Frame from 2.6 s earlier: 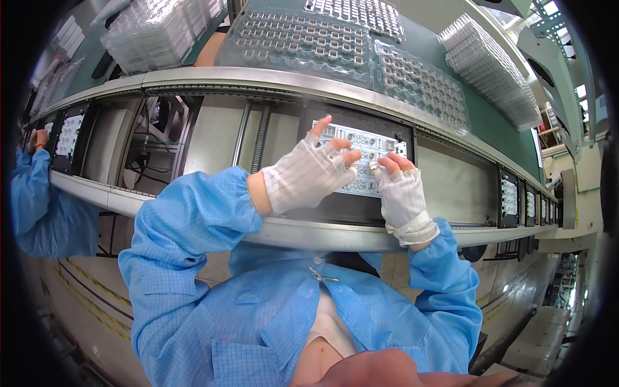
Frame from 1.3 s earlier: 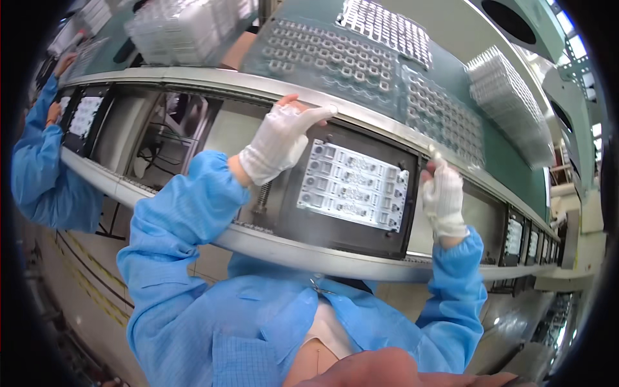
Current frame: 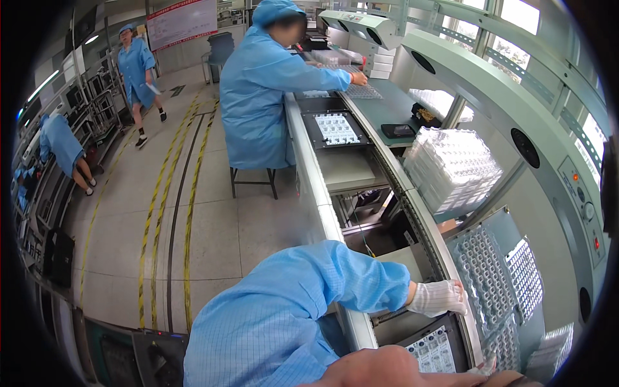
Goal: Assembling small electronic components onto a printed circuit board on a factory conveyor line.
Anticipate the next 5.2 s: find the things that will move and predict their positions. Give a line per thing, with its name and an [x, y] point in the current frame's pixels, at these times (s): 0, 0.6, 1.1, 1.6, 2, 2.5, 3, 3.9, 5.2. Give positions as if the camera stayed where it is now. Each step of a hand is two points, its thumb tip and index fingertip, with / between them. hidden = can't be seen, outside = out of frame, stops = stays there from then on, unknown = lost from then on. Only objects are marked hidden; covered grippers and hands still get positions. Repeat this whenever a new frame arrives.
black carrier with white circuit board: [430, 356] [430, 356] [430, 356] [430, 356] [430, 356] [433, 368] stops
left hand: [449, 309]/[461, 314] [444, 308]/[457, 313] [444, 309]/[455, 314] [443, 308]/[454, 313] [438, 317]/[456, 306] [427, 344]/[448, 320] [424, 342]/[450, 314] [422, 322]/[440, 301] [425, 324]/[442, 318]
right hand: [480, 362]/[492, 350] [483, 367]/[494, 352] [478, 370]/[489, 358] [481, 372]/[492, 361] [483, 373]/[491, 364] [482, 378]/[490, 367] [482, 377]/[491, 368] [474, 378]/[487, 361] [459, 358]/[476, 336]

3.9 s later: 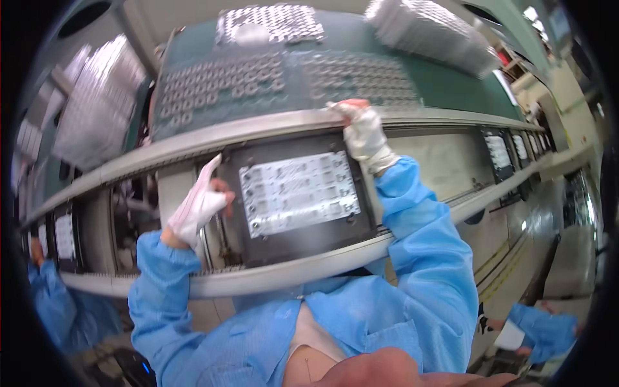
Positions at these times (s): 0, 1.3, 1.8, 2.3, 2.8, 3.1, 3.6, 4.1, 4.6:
black carrier with white circuit board: [299, 194] [297, 193] [314, 189] [314, 189] [321, 189] [328, 185] [336, 185] [376, 184] [428, 144]
left hand: [231, 198]/[219, 159] [234, 196]/[237, 164] [231, 189]/[239, 168] [238, 190]/[243, 170] [276, 195]/[269, 188] [276, 195]/[274, 187] [267, 197]/[271, 169] [302, 191]/[307, 159] [142, 205]/[143, 196]
right hand: [351, 123]/[330, 104] [297, 158]/[265, 136] [261, 158]/[225, 150] [249, 122]/[218, 116] [359, 130]/[344, 105] [380, 163]/[381, 140] [384, 167]/[383, 147] [318, 230]/[311, 221] [390, 174]/[389, 172]

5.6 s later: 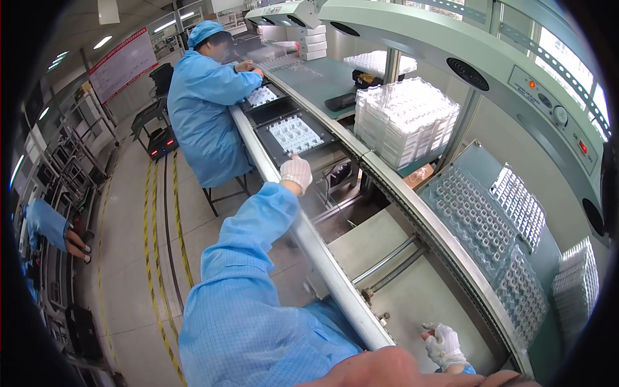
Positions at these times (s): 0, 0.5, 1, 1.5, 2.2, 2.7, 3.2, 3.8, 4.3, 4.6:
black carrier with white circuit board: [295, 135] [313, 157] [339, 188] [365, 218] [419, 285] [436, 309] stops
small square metal component: hidden hidden hidden hidden hidden hidden [500, 245] [472, 260] [439, 277] [439, 277]
left hand: [302, 168]/[295, 163] [322, 205]/[317, 201] [347, 250]/[349, 239] [369, 286]/[385, 267] [405, 357]/[429, 346] [437, 273]/[447, 271] [487, 245]/[496, 242] [461, 257]/[477, 258] [429, 274]/[443, 274] [427, 272]/[441, 275]
right hand: [427, 337]/[427, 328] [418, 338]/[420, 329] [415, 343]/[415, 334] [417, 347]/[414, 335] [456, 341]/[458, 331] [478, 325]/[490, 311] [506, 305]/[519, 290] [508, 286]/[513, 270] [512, 275]/[518, 262] [511, 276]/[515, 261]

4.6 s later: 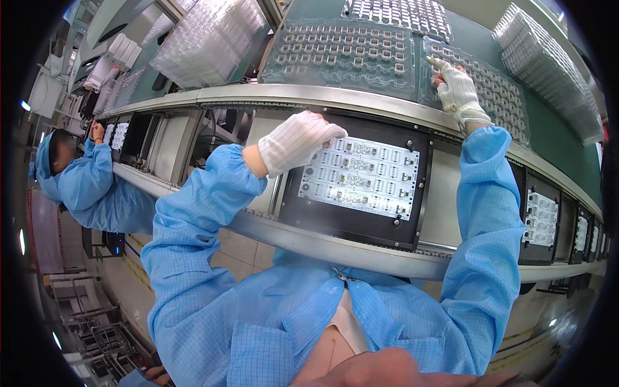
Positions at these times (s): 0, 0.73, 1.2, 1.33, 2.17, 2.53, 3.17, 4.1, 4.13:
small square metal component: [332, 141] [331, 145] [325, 141] [325, 141] [325, 141] [325, 141] [360, 156] [315, 56] [317, 54]
small square metal component: [435, 73] [424, 87] [403, 155] [403, 153] [404, 156] [410, 156] [404, 162] hidden hidden
left hand: [323, 143]/[340, 135] [326, 143]/[344, 136] [318, 134]/[328, 112] [311, 132]/[323, 112] [312, 140]/[325, 127] [310, 139]/[324, 127] [356, 165]/[370, 151] [309, 59]/[321, 50] [307, 58]/[320, 49]
right hand: [439, 79]/[433, 62] [434, 94]/[423, 65] [414, 159]/[396, 133] [415, 160]/[394, 137] [415, 164]/[401, 148] [420, 162]/[401, 141] [413, 168]/[405, 133] [433, 141]/[431, 109] [439, 133]/[436, 102]

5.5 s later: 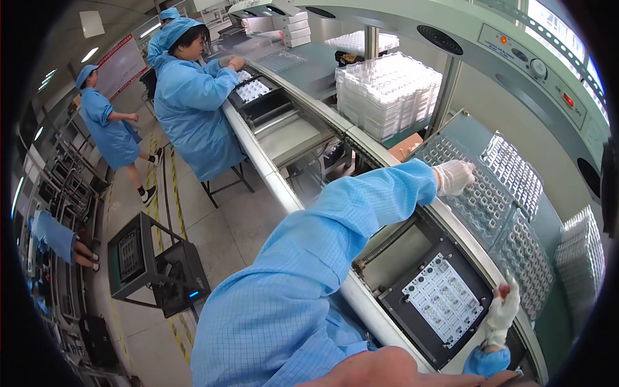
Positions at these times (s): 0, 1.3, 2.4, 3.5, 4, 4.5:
left hand: [460, 185]/[467, 183] [414, 278]/[425, 274] [418, 267]/[434, 269] [427, 268]/[440, 270] [421, 259]/[441, 263] [421, 261]/[439, 263]
right hand: [501, 293]/[509, 274] [490, 300]/[499, 291] [479, 302]/[488, 293] [483, 302]/[490, 295] [475, 300]/[483, 293] [472, 301]/[480, 294]

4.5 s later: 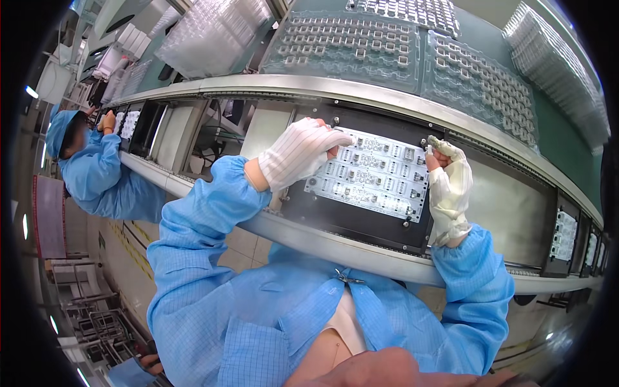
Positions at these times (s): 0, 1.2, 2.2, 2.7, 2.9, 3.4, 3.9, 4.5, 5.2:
small square metal component: [428, 149] [459, 152] [461, 158] [461, 158] [463, 156] [468, 155] hidden hidden hidden
left hand: [330, 151]/[350, 141] [348, 149]/[353, 139] [247, 88]/[237, 72] [258, 91]/[252, 72] [259, 92]/[254, 71] [201, 90]/[185, 81] [126, 120]/[122, 121] [125, 122]/[131, 120] [127, 122]/[138, 118]
right hand: [428, 155]/[435, 142] [458, 155]/[463, 142] [462, 162]/[465, 148] [463, 161]/[467, 149] [464, 160]/[468, 147] [470, 158]/[474, 146] [475, 155]/[477, 143] [475, 155]/[480, 142] [476, 160]/[479, 147]

